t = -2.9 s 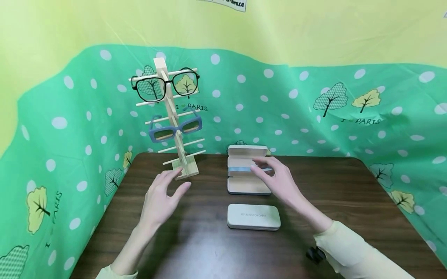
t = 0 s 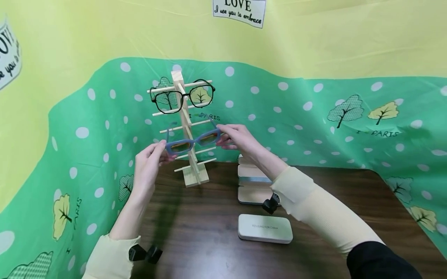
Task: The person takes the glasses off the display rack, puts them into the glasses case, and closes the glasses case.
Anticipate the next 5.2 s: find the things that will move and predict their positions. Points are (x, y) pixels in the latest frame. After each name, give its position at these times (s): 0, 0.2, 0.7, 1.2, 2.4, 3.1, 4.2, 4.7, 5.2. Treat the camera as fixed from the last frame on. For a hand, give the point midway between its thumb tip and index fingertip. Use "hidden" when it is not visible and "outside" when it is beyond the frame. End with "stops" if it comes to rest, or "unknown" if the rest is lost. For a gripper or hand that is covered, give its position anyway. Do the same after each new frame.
blue-framed sunglasses: (193, 142) (194, 145) (203, 158) (221, 176) (260, 197) (267, 203) stops
left hand: (174, 144) (174, 148) (180, 157) (199, 171) (239, 183) (249, 191) (250, 196) stops
right hand: (223, 130) (225, 133) (236, 144) (255, 161) (291, 191) (297, 196) stops

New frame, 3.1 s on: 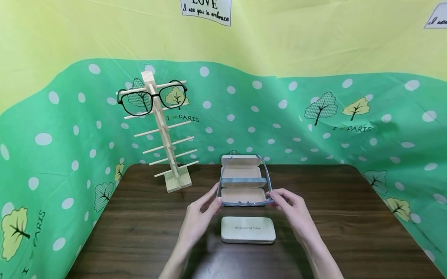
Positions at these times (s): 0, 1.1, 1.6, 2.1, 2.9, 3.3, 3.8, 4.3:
left hand: (227, 192) (229, 196) (230, 199) (230, 200) (230, 201) stops

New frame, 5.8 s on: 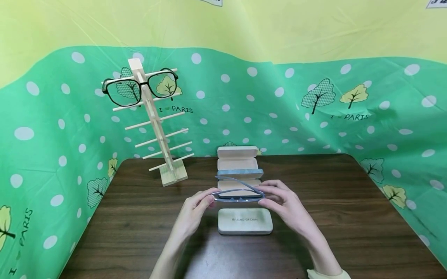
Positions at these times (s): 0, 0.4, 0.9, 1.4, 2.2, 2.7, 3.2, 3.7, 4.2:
blue-framed sunglasses: (238, 196) (240, 195) (240, 195) (242, 198) (242, 194) (240, 187) stops
left hand: (224, 194) (223, 194) (224, 196) (224, 198) (226, 195) (226, 189) (228, 185) stops
right hand: (264, 196) (266, 195) (270, 193) (269, 194) (268, 192) (264, 185) stops

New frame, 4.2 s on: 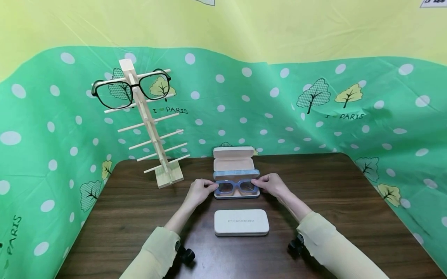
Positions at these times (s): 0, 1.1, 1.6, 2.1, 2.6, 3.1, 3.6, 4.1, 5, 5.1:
left hand: (224, 187) (223, 186) (223, 185) (221, 181) (222, 177) (223, 178) (226, 177) stops
right hand: (260, 185) (261, 183) (263, 183) (263, 181) (265, 173) (261, 174) (260, 175) (260, 176) (258, 179) (258, 179)

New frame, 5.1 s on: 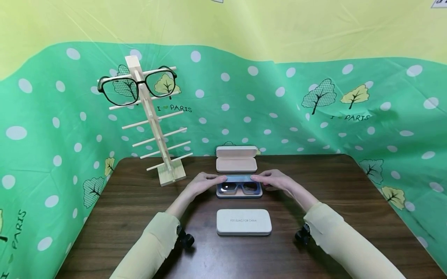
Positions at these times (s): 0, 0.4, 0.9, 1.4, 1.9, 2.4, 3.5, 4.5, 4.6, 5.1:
left hand: (231, 178) (230, 179) (228, 179) (228, 180) (228, 183) (228, 185) (221, 186) (199, 168) (194, 165) (160, 149)
right hand: (261, 179) (261, 180) (261, 181) (261, 181) (261, 184) (261, 186) (266, 178) (250, 140) (247, 135) (222, 114)

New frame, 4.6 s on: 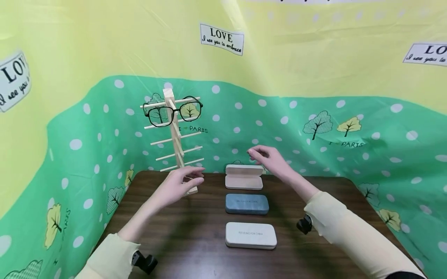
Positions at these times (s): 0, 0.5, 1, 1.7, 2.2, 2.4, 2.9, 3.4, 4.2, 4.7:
black-framed glasses: (175, 112) (175, 112) (175, 112) (175, 112) (175, 114) (175, 113) (179, 112) (195, 122) (220, 145) (233, 162)
left hand: (211, 175) (186, 161) (153, 132) (151, 119) (154, 118) (154, 116) (155, 114) (169, 122) (196, 143) (211, 160)
right hand: (255, 153) (237, 134) (224, 115) (211, 108) (205, 108) (205, 107) (211, 106) (227, 116) (253, 137) (267, 156)

